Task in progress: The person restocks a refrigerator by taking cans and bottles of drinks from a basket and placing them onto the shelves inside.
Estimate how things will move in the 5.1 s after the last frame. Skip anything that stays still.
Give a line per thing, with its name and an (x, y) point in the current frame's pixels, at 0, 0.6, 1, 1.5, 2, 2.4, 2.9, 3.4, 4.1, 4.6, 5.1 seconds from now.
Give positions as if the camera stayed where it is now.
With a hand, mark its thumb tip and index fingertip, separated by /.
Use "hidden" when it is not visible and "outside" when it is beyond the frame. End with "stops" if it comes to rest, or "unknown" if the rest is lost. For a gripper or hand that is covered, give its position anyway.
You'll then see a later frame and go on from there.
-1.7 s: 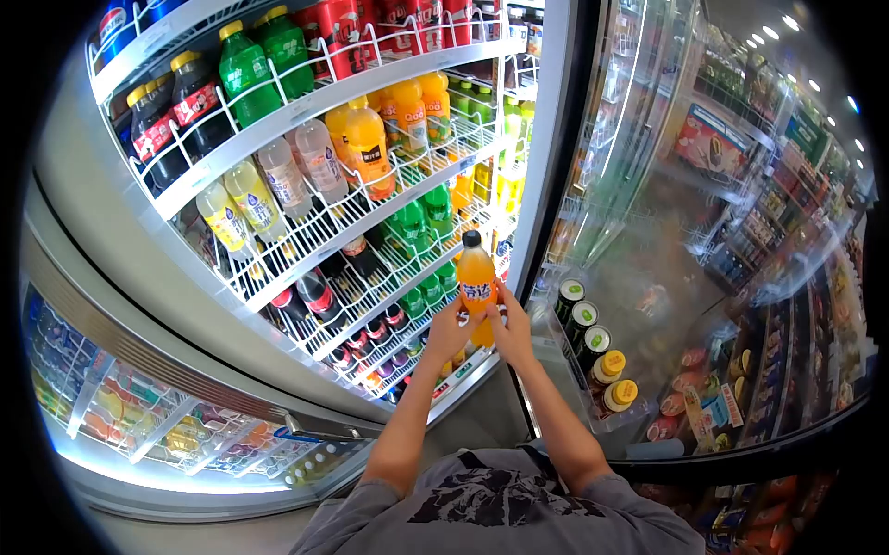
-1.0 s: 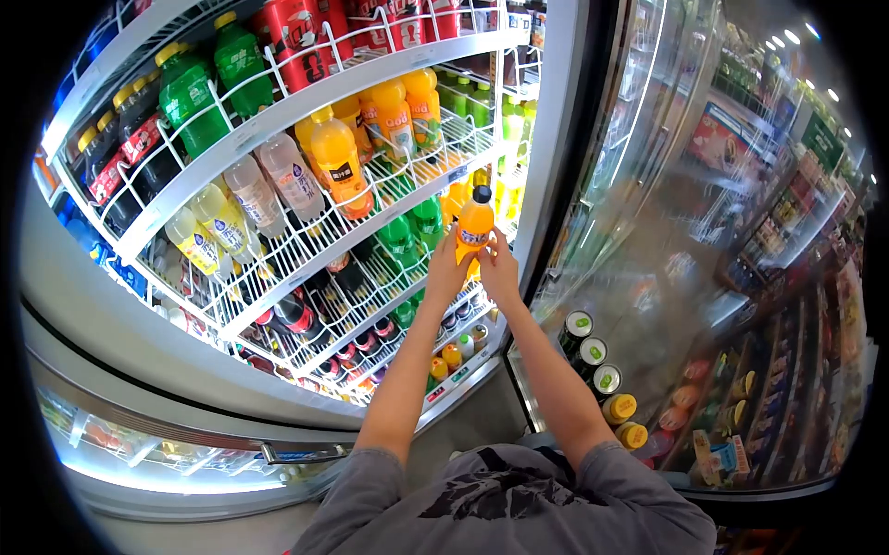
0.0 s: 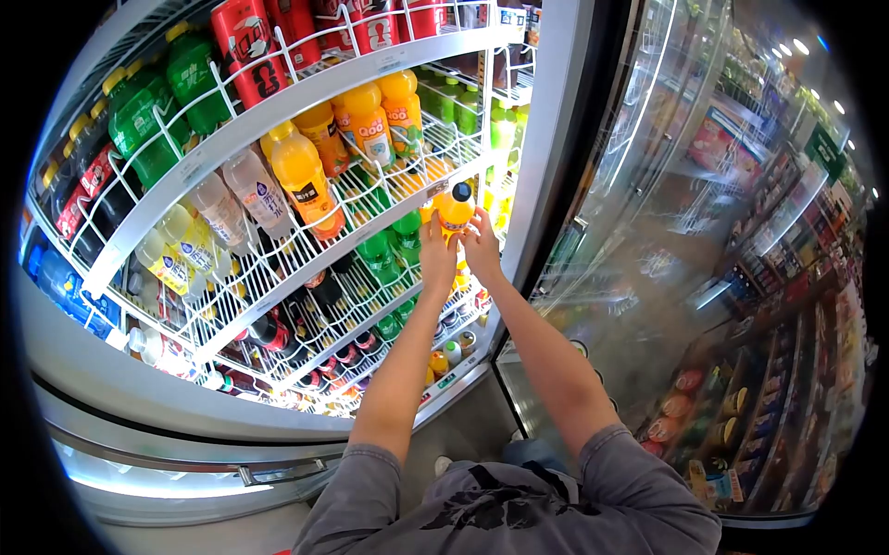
orange Fanta bottle with black cap: (456, 210) (445, 215) stops
left hand: (456, 235)/(435, 210) (446, 233)/(429, 222) (446, 235)/(439, 225) (443, 265)/(434, 250) (396, 348)/(390, 325) (398, 392)/(395, 368) (402, 485)/(389, 462) outside outside outside outside
right hand: (471, 230)/(474, 206) (450, 231)/(455, 206) (447, 223)/(456, 196) (454, 246)/(466, 225) (415, 332)/(419, 309) (408, 377)/(409, 351) (414, 463)/(400, 438) outside/(295, 543) outside outside outside

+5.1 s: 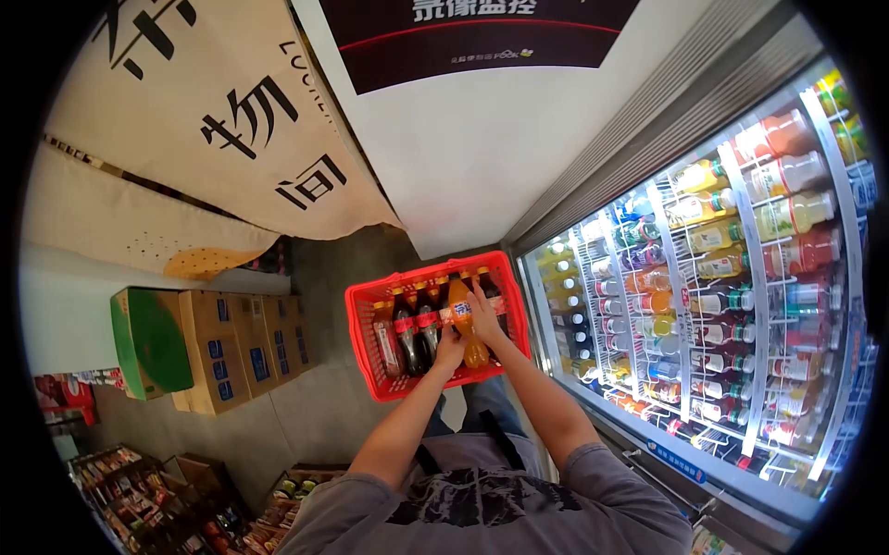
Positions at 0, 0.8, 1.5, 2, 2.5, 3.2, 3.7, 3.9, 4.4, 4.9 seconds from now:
orange Fanta bottle with black cap: (465, 321) (453, 323) (543, 355) (641, 439) (677, 501) (650, 527) (643, 517) (634, 523) outside outside
glass refrigerator door: outside outside outside outside outside (726, 533) (723, 540) (713, 547) outside outside
left hand: (467, 333)/(450, 319) (460, 349)/(444, 330) (529, 389)/(534, 359) (634, 476)/(653, 439) (660, 541)/(696, 507) outside/(665, 540) outside/(664, 525) outside/(655, 535) outside outside
right hand: (469, 294)/(472, 282) (458, 313)/(460, 307) (545, 377)/(550, 358) (648, 476)/(658, 454) outside/(699, 541) (699, 524)/(678, 529) (685, 528)/(666, 522) (662, 551)/(642, 550) outside outside

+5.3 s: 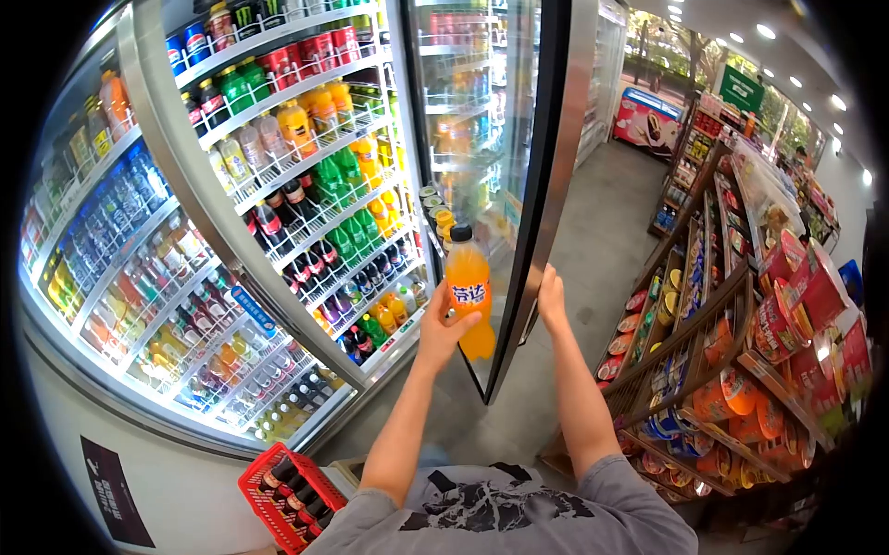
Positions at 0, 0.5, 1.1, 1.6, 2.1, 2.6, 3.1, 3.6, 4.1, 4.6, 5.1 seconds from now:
orange Fanta bottle with black cap: (468, 293) (479, 257) (363, 185) (355, 181) (372, 168) (379, 146) (387, 137) (383, 138) (381, 146) stops
glass refrigerator door: (497, 173) (537, 152) stops
left hand: (478, 315)/(452, 277) (484, 279)/(468, 248) (369, 195)/(360, 182) (360, 190)/(353, 178) (378, 179)/(367, 164) (380, 158)/(373, 142) (381, 155)/(378, 143) (387, 159)/(381, 149) (391, 170)/(385, 161) (374, 181)/(370, 174) (359, 202)/(359, 196)
right hand: (549, 264)/(541, 282) (498, 263)/(498, 249) (378, 186)/(378, 184) (371, 184)/(371, 182) (382, 173)/(385, 167) (381, 155)/(389, 143) (379, 145)/(391, 138) (377, 148)/(386, 145) (377, 154)/(389, 141) (382, 162)/(394, 152) (372, 201)/(376, 194)

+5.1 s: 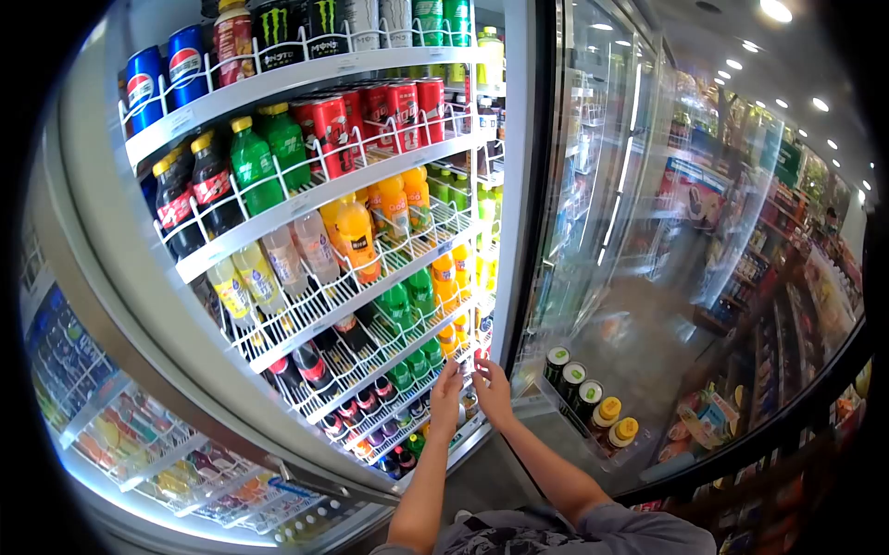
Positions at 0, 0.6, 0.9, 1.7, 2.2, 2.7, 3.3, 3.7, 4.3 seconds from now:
left hand: (458, 377)/(453, 361) (424, 493)/(408, 473) outside/(314, 541) unknown
right hand: (475, 375)/(479, 361) (499, 428)/(486, 408) (408, 496)/(393, 476) outside outside outside outside outside outside

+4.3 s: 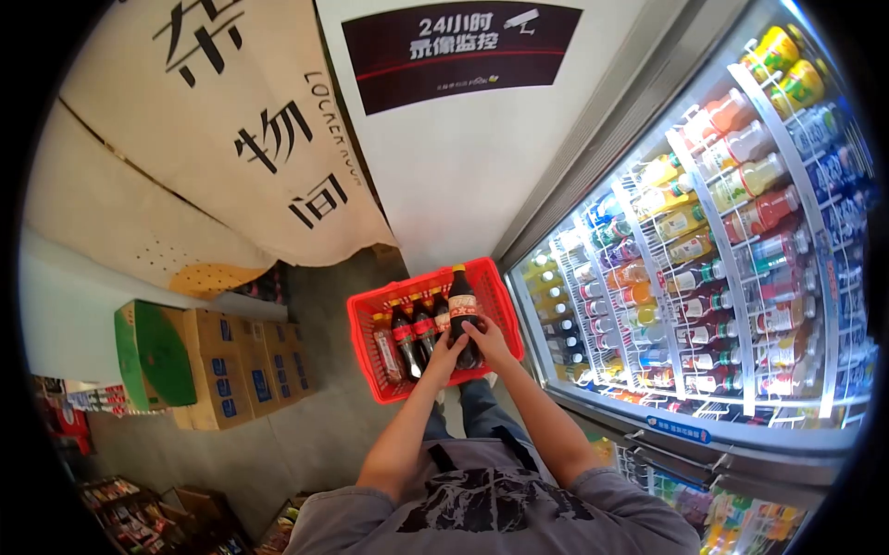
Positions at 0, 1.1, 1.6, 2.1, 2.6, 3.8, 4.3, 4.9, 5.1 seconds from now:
cola bottle with yellow cap and cream-red label: (464, 314) (652, 429) (689, 477) (681, 479) (658, 498) outside outside outside outside
glass refrigerator door: (722, 516) (722, 516) (722, 516) (747, 497) (745, 500) outside outside outside outside
left hand: (464, 334)/(459, 326) (631, 463)/(648, 426) (664, 511)/(685, 477) (656, 513)/(676, 482) (630, 533)/(654, 496) outside/(589, 553) outside outside outside
right hand: (466, 324)/(474, 314) (638, 459)/(666, 436) (705, 505)/(707, 499) (712, 473)/(691, 478) (706, 474)/(694, 474) outside outside outside outside

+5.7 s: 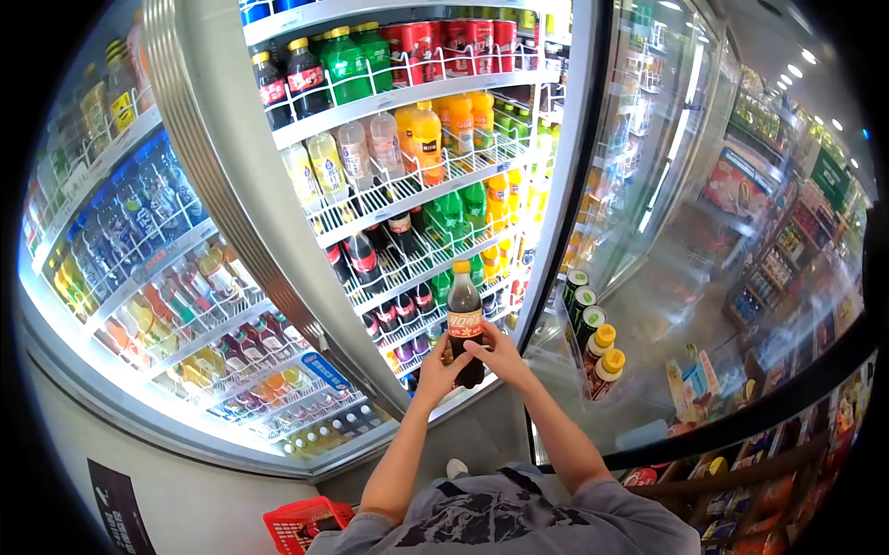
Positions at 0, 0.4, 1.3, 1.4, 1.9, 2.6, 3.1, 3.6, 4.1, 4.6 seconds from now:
cola bottle with yellow cap and cream-red label: (465, 323) (457, 292) (422, 223) (419, 226) (411, 229) stops
left hand: (469, 354)/(455, 331) (459, 320)/(449, 299) (419, 241)/(406, 216) (418, 242)/(404, 220) (413, 241)/(398, 230) (427, 283)/(412, 269) (459, 324)/(450, 304) (395, 446)/(381, 430) (317, 528)/(302, 514) (274, 554)/(263, 544)
right hand: (467, 345)/(473, 321) (457, 312)/(467, 290) (425, 239)/(434, 214) (422, 241)/(430, 216) (417, 241)/(423, 216) (433, 294)/(439, 266) (486, 320)/(479, 309) (432, 383)/(416, 382) (325, 471)/(313, 470) (270, 510)/(266, 512)

